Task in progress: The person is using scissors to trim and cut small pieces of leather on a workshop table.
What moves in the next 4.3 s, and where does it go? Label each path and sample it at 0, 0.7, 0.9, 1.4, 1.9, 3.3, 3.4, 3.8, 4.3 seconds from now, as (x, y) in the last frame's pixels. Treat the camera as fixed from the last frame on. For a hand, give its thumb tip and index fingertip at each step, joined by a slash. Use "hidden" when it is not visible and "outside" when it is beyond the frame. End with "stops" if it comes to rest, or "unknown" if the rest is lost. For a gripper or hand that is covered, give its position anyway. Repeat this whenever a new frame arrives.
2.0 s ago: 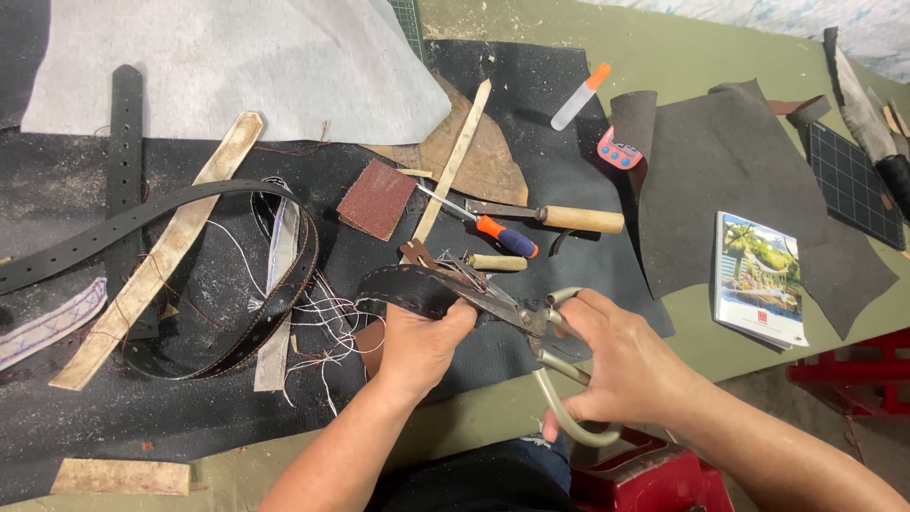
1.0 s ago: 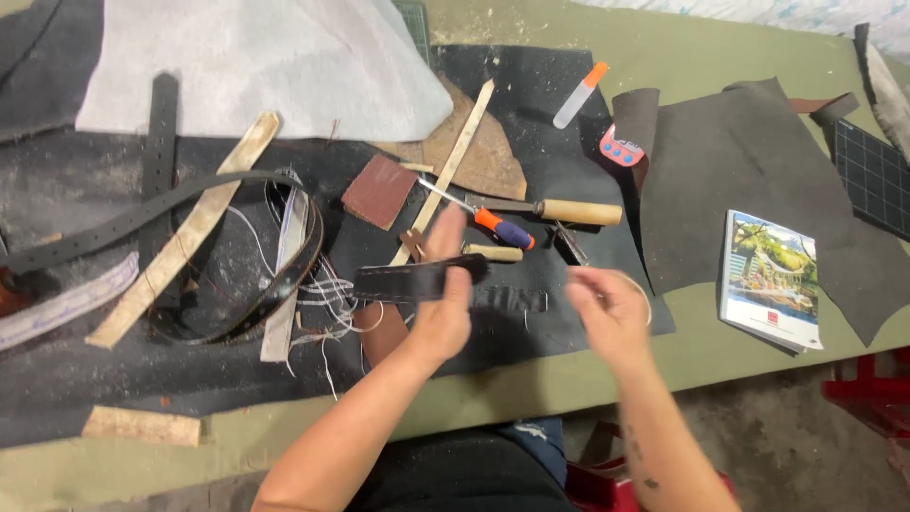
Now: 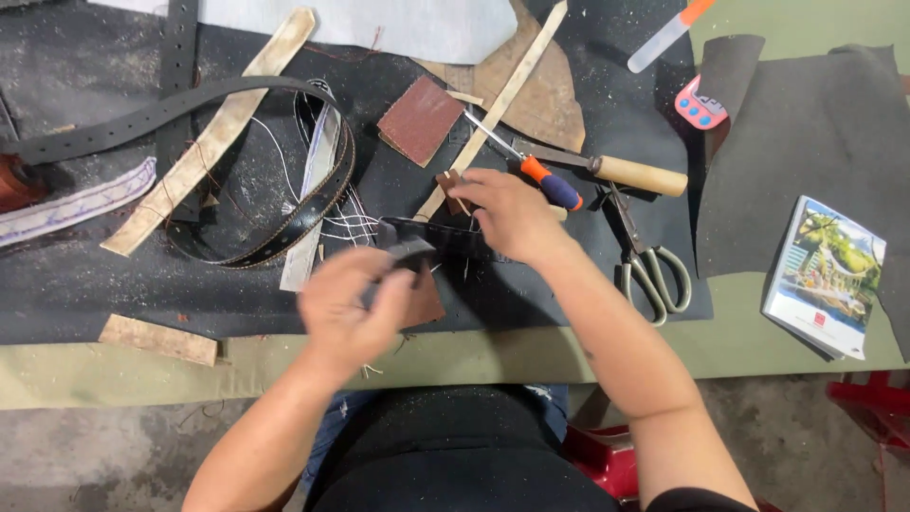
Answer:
black leather strap with loose white stitching: (412, 249) (442, 227) (460, 230) (453, 245) (452, 252) (446, 206) (445, 205) (445, 210) (447, 213)
small brown leather tab with hole: (454, 191) (521, 183) (506, 207) (493, 224) (490, 228) (481, 193) (480, 192) (476, 197) (485, 198)
small thin wooden stick: (461, 201) (524, 175) (523, 195) (525, 208) (513, 206) (494, 166) (496, 166) (500, 177) (512, 175)
left hand: (413, 273)/(405, 265) (466, 207)/(470, 206) (473, 220)/(475, 223) (479, 228)/(481, 233) (480, 226)/(484, 228) (458, 200)/(461, 187) (456, 198)/(459, 186) (459, 198)/(464, 189) (462, 198)/(467, 192)
right hand: (479, 211)/(455, 191) (514, 192)/(512, 166) (507, 210)/(501, 194) (502, 223)/(488, 219) (498, 213)/(485, 201) (489, 198)/(498, 180) (488, 199)/(496, 181) (485, 201)/(495, 187) (485, 205)/(494, 194)

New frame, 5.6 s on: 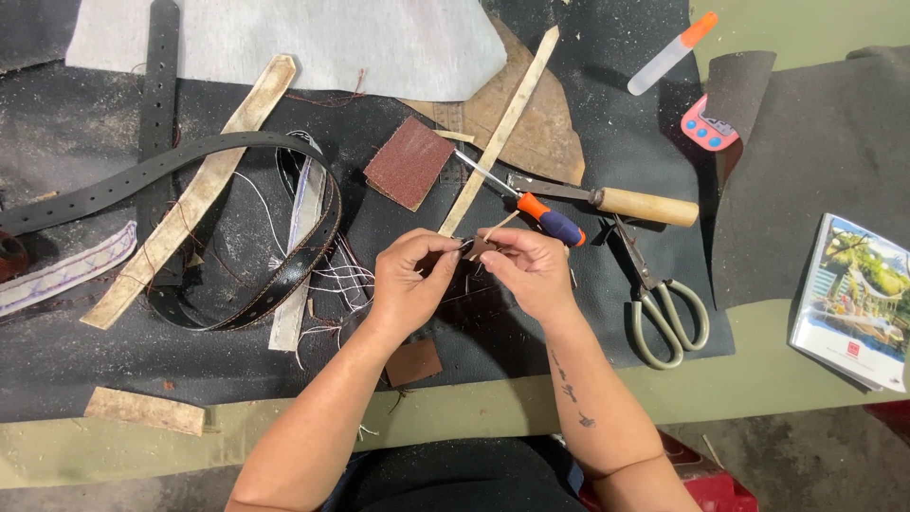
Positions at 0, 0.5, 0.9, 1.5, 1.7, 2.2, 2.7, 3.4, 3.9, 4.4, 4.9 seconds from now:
black leather strap with loose white stitching: (435, 262) (436, 260) (443, 277) (439, 278) (442, 278) (443, 264) (444, 276) stops
small thin wooden stick: (500, 225) (503, 229) (483, 227) (473, 220) (485, 227) (498, 220) (490, 226) (495, 233) (500, 226) (503, 228) (485, 240)
left hand: (453, 248)/(461, 243) (452, 248)/(454, 235) (458, 245)/(457, 234) (451, 243)/(447, 230) (455, 248)/(450, 235) (464, 254)/(459, 235) (458, 251)/(453, 238) (461, 251)/(461, 240) stops
right hand: (480, 257)/(481, 237) (477, 256)/(485, 241) (472, 265)/(481, 242) (464, 263)/(474, 253) (468, 263)/(479, 238) (484, 250)/(490, 235) (474, 255)/(483, 234) (482, 255)/(488, 243) (481, 253)/(487, 245) (483, 252)/(490, 244) (466, 260)/(477, 256)

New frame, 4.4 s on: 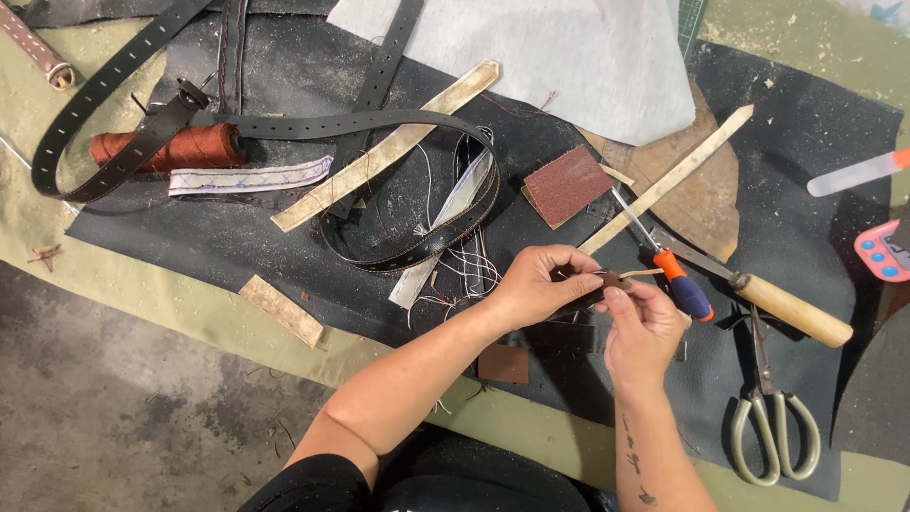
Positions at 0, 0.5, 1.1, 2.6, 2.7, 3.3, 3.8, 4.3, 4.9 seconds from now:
black leather strap with loose white stitching: (573, 297) (587, 294) (603, 310) (596, 278) (595, 282) (582, 289) (561, 313) (510, 353) (510, 353)
small brown leather tab with hole: (611, 282) (594, 285) (599, 299) (596, 281) (596, 287) (593, 281) (564, 292) (502, 247) (506, 233)
small thin wooden stick: (641, 273) (636, 277) (653, 289) (637, 285) (632, 287) (626, 288) (638, 286) (615, 294) (598, 284)
left hand: (601, 281)/(598, 267) (602, 284)/(605, 269) (608, 294)/(607, 286) (607, 289)/(599, 257) (603, 281)/(602, 279) (597, 285)/(591, 276) (554, 311)/(548, 308) (509, 264)/(504, 222) (500, 260)/(511, 251)
right hand: (612, 289)/(621, 284) (597, 289)/(609, 289) (632, 293)/(630, 290) (615, 285)/(617, 284) (608, 287)/(611, 287) (606, 282)/(607, 282) (644, 280)/(648, 284) (609, 297)/(616, 293) (597, 291)/(602, 285)

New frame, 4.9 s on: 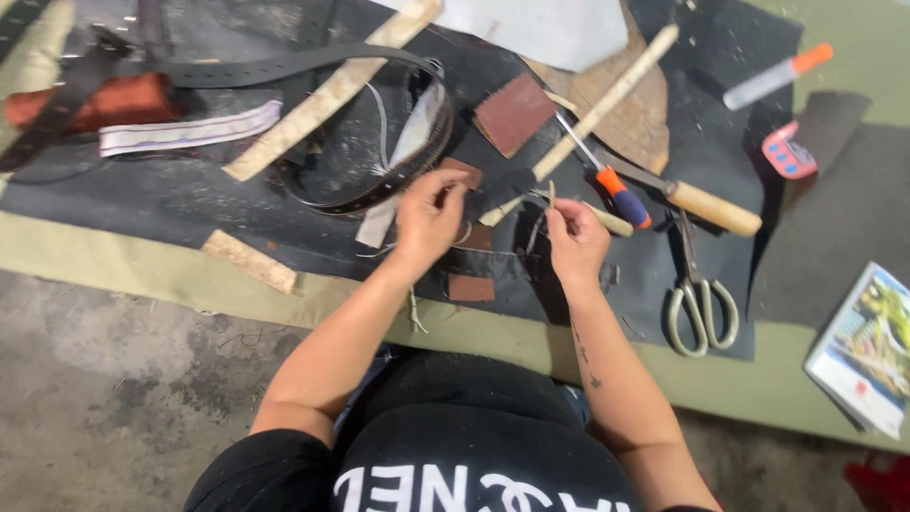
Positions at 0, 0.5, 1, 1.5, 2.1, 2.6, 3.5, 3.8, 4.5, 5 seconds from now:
large scissors with gray-green handles: (692, 277) (692, 277) (692, 277) (692, 277) (692, 277) (692, 277) (691, 279) (759, 352) (544, 300) (560, 298)
black leather strap with loose white stitching: (476, 262) (478, 250) (498, 249) (487, 252) (480, 241) (483, 248) stops
small thin wooden stick: (552, 196) (528, 234) (548, 203) stops
brown leather rectangle: (471, 282) (471, 282) (471, 282) (562, 281) (515, 242) (431, 214) (395, 158) (419, 139) (496, 189) (525, 204)
left hand: (462, 184)/(471, 174) (467, 277)/(463, 238) (476, 242)/(480, 235) (473, 239)/(476, 234) (498, 236)/(491, 241) (443, 230)/(433, 212) (397, 160)/(399, 161) (427, 152)/(425, 148) (504, 212)/(504, 194) (530, 224)/(550, 213)
right hand: (552, 208)/(555, 202) (533, 249)/(532, 241) (528, 284)/(532, 272) (578, 293)/(586, 263) (548, 270)/(536, 259) (568, 272)/(565, 270) (687, 314)/(717, 302) (736, 321)/(747, 337) (540, 382)/(522, 283) (582, 372)/(538, 322)

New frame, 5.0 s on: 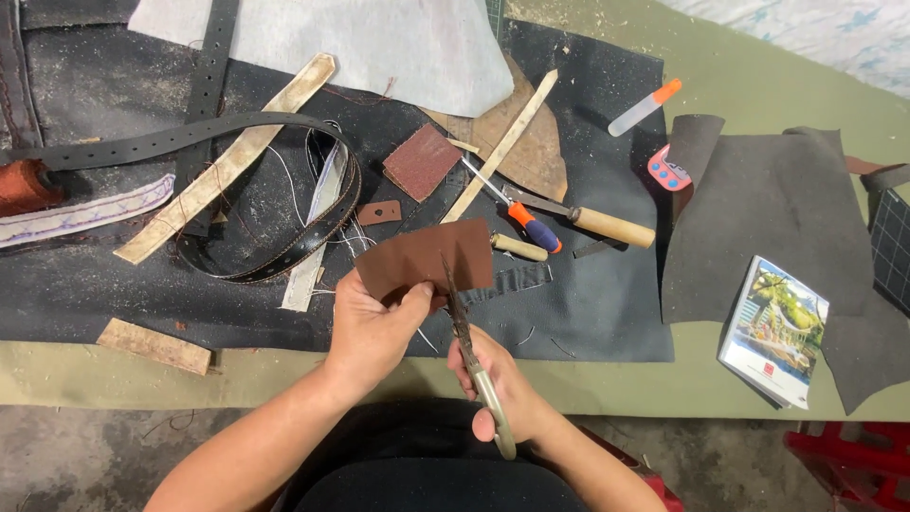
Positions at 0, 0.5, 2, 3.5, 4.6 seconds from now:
large scissors with gray-green handles: (469, 348) (474, 352) (482, 351) (484, 335) (459, 335)
brown leather rectangle: (425, 262) (439, 264) (454, 277) (431, 296) (402, 324)
left hand: (429, 283)/(444, 272) (448, 278)/(447, 280) (461, 289)/(455, 308) (455, 310)/(454, 318) (428, 335)/(426, 334)
right hand: (487, 426)/(455, 373) (489, 431)/(442, 341) (493, 416)/(438, 329) (493, 399)/(434, 328) (446, 356)/(438, 364)

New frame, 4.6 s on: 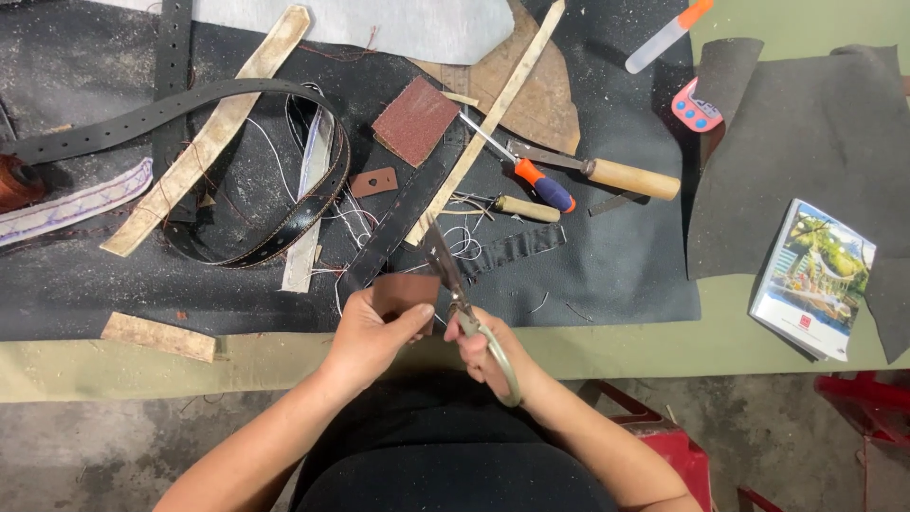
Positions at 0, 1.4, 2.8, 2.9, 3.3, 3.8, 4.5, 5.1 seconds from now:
large scissors with gray-green handles: (464, 310) (519, 263) (614, 294) stops
black leather strap with loose white stitching: (378, 253) (378, 253) (415, 242) (426, 252) (454, 283) (455, 301) (454, 317) (465, 309)
brown leather rectangle: (405, 299) (299, 245) stops
small brown leather square: hidden (380, 238) (530, 225) (524, 218) (507, 240) (490, 288) (498, 288) (490, 276)
left hand: (431, 311)/(429, 309) (367, 262)/(361, 225) (429, 197)/(414, 182) (445, 205)/(440, 206) (465, 268)/(475, 270) (464, 282)/(470, 291) (470, 292)/(461, 293) (462, 277)/(462, 250)
right hand: (454, 330)/(448, 337) (504, 299)/(527, 288) (528, 246)/(542, 210) (525, 240)/(539, 202) (511, 271)/(513, 218) (494, 310)/(491, 269) (494, 301)/(494, 266) (477, 285)/(480, 262)

